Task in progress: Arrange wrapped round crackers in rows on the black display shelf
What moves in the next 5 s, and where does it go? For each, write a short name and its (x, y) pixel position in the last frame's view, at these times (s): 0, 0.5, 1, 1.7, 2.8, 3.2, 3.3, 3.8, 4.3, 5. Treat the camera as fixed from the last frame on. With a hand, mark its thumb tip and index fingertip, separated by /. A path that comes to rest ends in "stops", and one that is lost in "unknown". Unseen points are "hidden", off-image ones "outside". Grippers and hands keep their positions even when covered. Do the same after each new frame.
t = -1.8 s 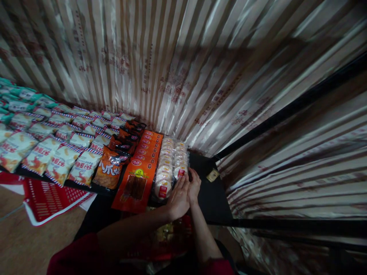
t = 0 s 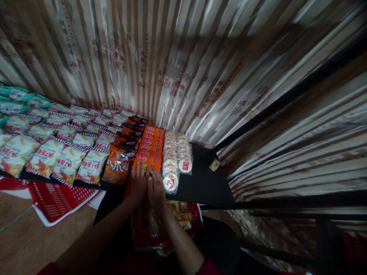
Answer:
left hand: (146, 176)/(148, 165) (148, 176)/(150, 166) (149, 176)/(151, 167) (149, 176)/(152, 166) (184, 188)/(185, 176) (186, 189)/(186, 174) (187, 189)/(189, 174) (189, 180)/(191, 168) (187, 174)/(191, 166) (184, 174)/(189, 165)
right hand: (150, 179)/(148, 169) (150, 178)/(149, 168) (151, 178)/(150, 168) (153, 178)/(150, 169) (188, 163)/(188, 156) (179, 151)/(181, 144) (177, 150)/(180, 143) (175, 150)/(177, 140) (173, 150)/(175, 141) (172, 150)/(174, 140)

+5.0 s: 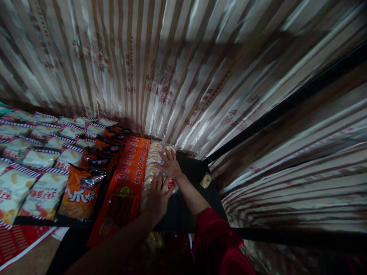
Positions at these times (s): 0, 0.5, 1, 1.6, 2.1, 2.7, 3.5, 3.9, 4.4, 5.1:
wrapped round white cracker with red label: (149, 213) (149, 213) (149, 213) (149, 213) (149, 213) (149, 213) (149, 213) (149, 213) (148, 215) (150, 204)
left hand: (169, 195)/(175, 184) (168, 196)/(174, 184) (171, 199)/(176, 184) (174, 201)/(172, 184) (153, 224)/(156, 206) (151, 241)/(156, 220) outside outside (142, 238)/(145, 218) (146, 224)/(144, 203)
right hand: (156, 165)/(160, 153) (155, 165)/(159, 152) (155, 164)/(159, 152) (175, 170)/(174, 161) (167, 208)/(165, 194) (161, 225)/(158, 211) (162, 220)/(160, 212) (158, 215)/(155, 208) (155, 215)/(160, 200) (156, 211)/(158, 199)

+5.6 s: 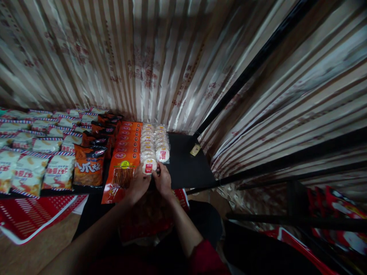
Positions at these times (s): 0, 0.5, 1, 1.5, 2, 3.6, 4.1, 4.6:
left hand: (147, 175)/(145, 164) (147, 177)/(146, 164) (149, 189)/(147, 173) (150, 188)/(148, 173) (150, 195)/(156, 191) unknown
right hand: (154, 171)/(156, 163) (154, 171)/(158, 162) (164, 179)/(163, 173) (157, 174)/(155, 164) (165, 186)/(161, 180) unknown

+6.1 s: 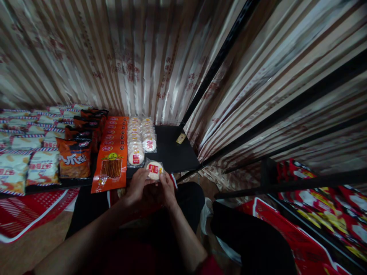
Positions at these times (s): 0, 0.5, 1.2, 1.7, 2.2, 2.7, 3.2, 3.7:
wrapped round white cracker with red label: (154, 170) (158, 171) (154, 161) (156, 153) (152, 149) stops
left hand: (151, 169)/(150, 172) (151, 169)/(151, 167) (149, 166)/(150, 162) (152, 168)/(155, 158) (151, 165)/(153, 156) (149, 165)/(151, 158) (148, 165)/(152, 160) (147, 164)/(150, 155)
right hand: (161, 173)/(157, 169) (163, 169)/(162, 164) (160, 160)/(161, 158) (159, 152)/(161, 151) (156, 149)/(157, 147) (155, 148)/(156, 146) (156, 147)/(156, 145) (154, 148)/(158, 143)

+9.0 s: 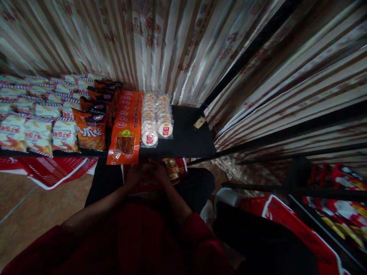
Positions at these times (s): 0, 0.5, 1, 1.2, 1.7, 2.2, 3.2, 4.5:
wrapped round white cracker with red label: hidden hidden (163, 169) (163, 167) (166, 158) (171, 149) (168, 138) (166, 136)
left hand: (141, 171)/(143, 168) (147, 169)/(150, 169) (156, 167)/(156, 169) (159, 165)/(158, 163) (159, 160)/(160, 157) (163, 152)/(164, 144) (166, 156)/(169, 145) (166, 157)/(169, 146)
right hand: (151, 168)/(151, 162) (155, 172)/(153, 168) (162, 171)/(161, 170) (166, 167)/(165, 165) (170, 159)/(169, 158) (174, 150)/(173, 148) (172, 140)/(172, 138) (171, 137)/(172, 136)

